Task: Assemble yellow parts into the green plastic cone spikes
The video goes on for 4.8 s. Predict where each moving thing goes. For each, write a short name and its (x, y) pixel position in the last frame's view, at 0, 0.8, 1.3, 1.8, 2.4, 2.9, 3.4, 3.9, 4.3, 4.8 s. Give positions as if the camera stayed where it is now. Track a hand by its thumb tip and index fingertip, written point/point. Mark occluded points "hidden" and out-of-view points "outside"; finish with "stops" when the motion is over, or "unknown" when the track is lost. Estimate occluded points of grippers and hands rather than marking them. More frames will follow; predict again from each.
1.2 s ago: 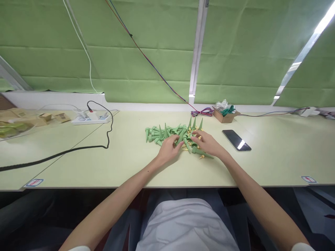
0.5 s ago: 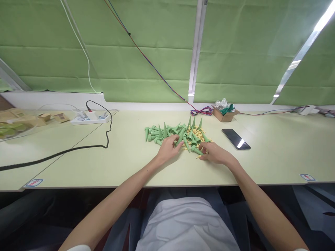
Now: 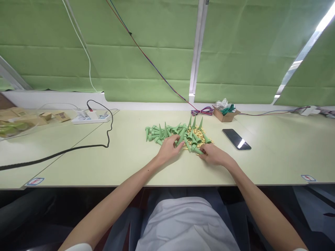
green plastic cone spike: (180, 139) (175, 137) (178, 137) (178, 138) (178, 137) (178, 135) (176, 134) (177, 139) stops
green plastic cone spike: (196, 150) (190, 145) (186, 141) (186, 142) (184, 141) (184, 144) stops
small yellow plastic part: hidden hidden hidden hidden hidden (185, 147) (186, 145) (181, 137) (180, 140) (180, 140)
left hand: (184, 141)/(181, 143) (179, 138)/(175, 140) (181, 140)/(176, 143) (182, 139)/(177, 142) (182, 139)/(178, 142) (183, 138)/(178, 140) (180, 134)/(176, 141) (180, 133)/(173, 140) stops
right hand: (202, 156)/(206, 156) (181, 139)/(180, 141) (185, 132)/(184, 134) (187, 138)/(186, 141) (187, 145)/(185, 144) (188, 149)/(185, 148) (190, 146)/(186, 146) (183, 139)/(180, 138) (181, 141)/(180, 141) (182, 142)/(181, 142)

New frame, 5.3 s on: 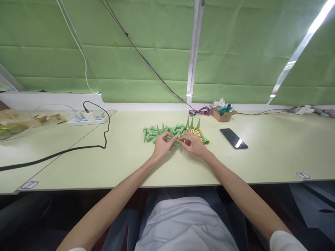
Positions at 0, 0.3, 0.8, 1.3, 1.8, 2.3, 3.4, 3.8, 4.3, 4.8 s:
green plastic cone spike: (175, 142) (176, 141) (176, 141) (176, 137) (179, 135) (178, 142) (179, 133) (179, 139) (178, 134) (179, 136)
small yellow plastic part: (178, 140) (179, 139) (180, 139) (182, 137) (185, 132) (183, 135) (184, 132) (182, 135) (182, 136) (185, 132)
left hand: (179, 136)/(171, 140) (179, 135)/(171, 139) (179, 136)/(172, 139) (180, 138)/(178, 137) (178, 138)/(179, 133) (179, 134)/(178, 142) (180, 136)/(176, 133) (179, 134)/(179, 139) (181, 138)/(179, 136) (178, 134)/(177, 136)
right hand: (180, 141)/(178, 143) (179, 140)/(178, 141) (180, 139)/(179, 140) (181, 136)/(183, 139) (185, 132)/(186, 135) (183, 134)/(183, 137) (185, 132)/(187, 139) (183, 134)/(183, 138) (183, 133)/(188, 142) (186, 131)/(186, 136)

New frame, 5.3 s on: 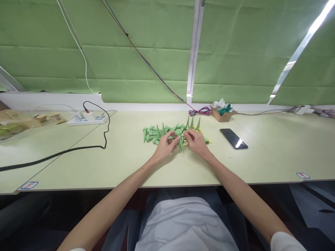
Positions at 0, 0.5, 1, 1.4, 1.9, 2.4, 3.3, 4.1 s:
left hand: (182, 138)/(178, 138) (180, 136)/(177, 133) (178, 133)/(178, 140) (182, 139)/(179, 137) (178, 135)/(176, 135) (181, 137)/(178, 143) (177, 132)/(176, 143) (182, 139)/(179, 138)

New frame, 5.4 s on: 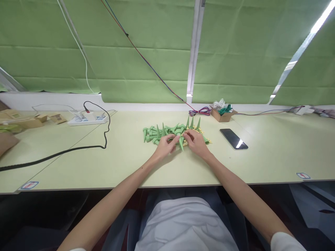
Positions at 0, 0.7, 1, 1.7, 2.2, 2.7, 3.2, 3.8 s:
green plastic cone spike: (181, 142) (178, 135) (179, 133) (178, 140) (179, 132) (179, 136) (180, 142) (179, 136)
left hand: (180, 136)/(178, 143) (182, 138)/(178, 136) (178, 133)/(176, 140) (178, 134)/(178, 140) (181, 138)/(179, 136) (180, 138)/(179, 133) (179, 135)/(177, 144) (183, 140)/(179, 136)

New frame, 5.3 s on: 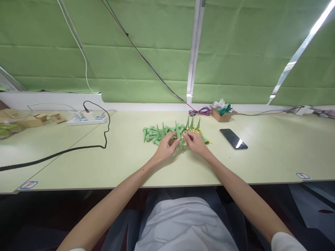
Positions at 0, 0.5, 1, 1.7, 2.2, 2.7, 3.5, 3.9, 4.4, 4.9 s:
green plastic cone spike: (178, 133) (180, 137) (181, 142) (179, 136) (179, 136) (177, 133) (180, 137) (179, 140) (181, 142) (179, 136)
left hand: (181, 139)/(179, 139) (178, 137)/(178, 132) (181, 136)/(177, 143) (180, 140)/(180, 136) (176, 132)/(175, 138) (181, 137)/(177, 141) (179, 135)/(176, 134) (178, 134)/(175, 142) (181, 138)/(179, 140) (180, 140)/(177, 137)

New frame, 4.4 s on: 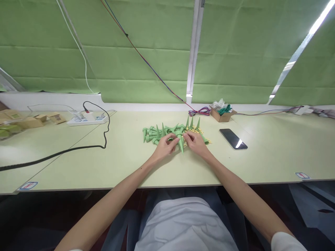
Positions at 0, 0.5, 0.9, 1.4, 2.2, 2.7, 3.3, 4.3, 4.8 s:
green plastic cone spike: (181, 142) (179, 136) (178, 135) (179, 141) (178, 145) stops
left hand: (180, 139)/(178, 140) (180, 140)/(177, 137) (179, 139)/(177, 135) (178, 137)/(176, 131) (181, 139)/(176, 137) (180, 138)/(175, 137) (181, 139)/(178, 134) (180, 139)/(176, 137) (180, 138)/(178, 133)
right hand: (183, 134)/(189, 142) (182, 133)/(189, 141) (182, 132)/(188, 141) (181, 134)/(183, 141) (179, 139)/(184, 143) stops

